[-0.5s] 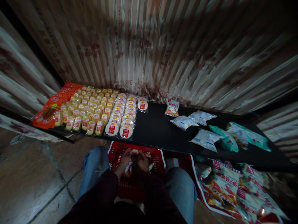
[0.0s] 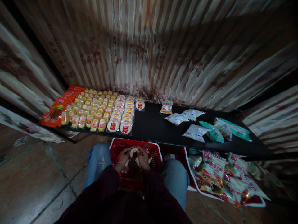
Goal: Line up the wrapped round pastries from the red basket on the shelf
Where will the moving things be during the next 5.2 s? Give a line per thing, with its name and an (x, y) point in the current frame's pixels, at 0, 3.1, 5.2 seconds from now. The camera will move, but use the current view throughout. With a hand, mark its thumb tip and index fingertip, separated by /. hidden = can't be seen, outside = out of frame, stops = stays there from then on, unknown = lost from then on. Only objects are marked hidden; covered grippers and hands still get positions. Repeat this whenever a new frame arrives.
wrapped round white pastry with red label: (134, 152) (129, 161) (133, 160)
left hand: (131, 152)/(131, 150) (125, 156)/(128, 159) (133, 162)/(132, 162)
right hand: (138, 151)/(136, 149) (136, 164)/(134, 159) (135, 165)/(133, 161)

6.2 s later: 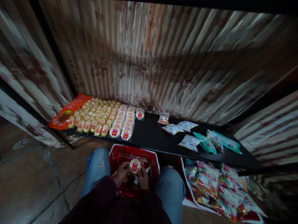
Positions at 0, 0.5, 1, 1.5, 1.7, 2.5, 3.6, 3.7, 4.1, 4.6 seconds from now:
wrapped round white pastry with red label: (135, 166) (138, 160) (139, 154) (141, 143) (141, 141) (143, 134) (143, 125) (142, 125) (143, 122) (142, 120)
left hand: (133, 167)/(131, 165) (134, 162)/(132, 161) (136, 155)/(134, 154) (136, 148)/(137, 143) (136, 145)/(137, 141) (139, 141)/(140, 134) (142, 131)/(141, 127) (142, 130)/(141, 127) (143, 128)/(141, 125) (143, 126)/(142, 123)
right hand: (139, 167)/(137, 164) (143, 163)/(144, 162) (145, 157)/(145, 157) (146, 148)/(147, 146) (146, 145)/(147, 143) (146, 138)/(147, 136) (145, 131)/(145, 129) (145, 130)/(145, 128) (145, 129)/(144, 126) (145, 127)/(144, 123)

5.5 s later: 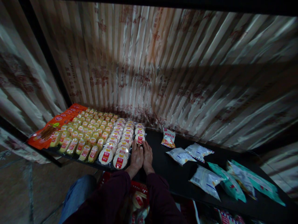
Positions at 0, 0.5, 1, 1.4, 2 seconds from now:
left hand: (141, 148)/(141, 143) (141, 148)/(141, 143) (142, 149)/(141, 143) (141, 149)/(141, 144) (139, 164)/(143, 161)
right hand: (142, 148)/(142, 142) (142, 148)/(142, 141) (143, 149)/(143, 142) (144, 149)/(143, 142) (145, 161)/(142, 155)

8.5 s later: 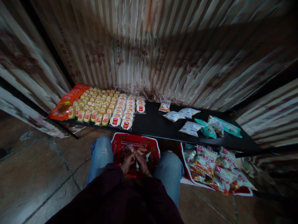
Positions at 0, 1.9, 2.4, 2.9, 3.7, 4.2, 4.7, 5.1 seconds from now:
wrapped round white pastry with red label: (134, 152) (137, 153) (138, 152) (141, 148) (143, 140) (143, 133) (144, 127) (144, 122)
left hand: (135, 152)/(135, 152) (135, 156)/(133, 152) (136, 154)/(134, 150) (138, 150)/(137, 146) (139, 143)/(138, 141) (138, 138)/(138, 135) (138, 133)/(140, 129) (139, 129)/(142, 125)

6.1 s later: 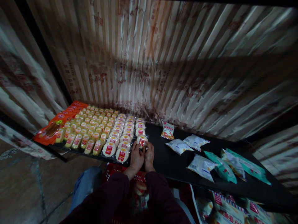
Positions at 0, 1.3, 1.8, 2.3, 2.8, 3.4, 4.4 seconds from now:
left hand: (139, 153)/(141, 144) (141, 148)/(143, 143) (141, 147)/(143, 143) (141, 146)/(142, 141) (141, 146)/(142, 142) (142, 148)/(144, 143) (136, 185)/(140, 175)
right hand: (145, 148)/(145, 142) (144, 145)/(145, 139) (144, 146)/(145, 139) (144, 144)/(144, 138) (144, 144)/(144, 138) (144, 144)/(146, 138) (139, 178)/(135, 167)

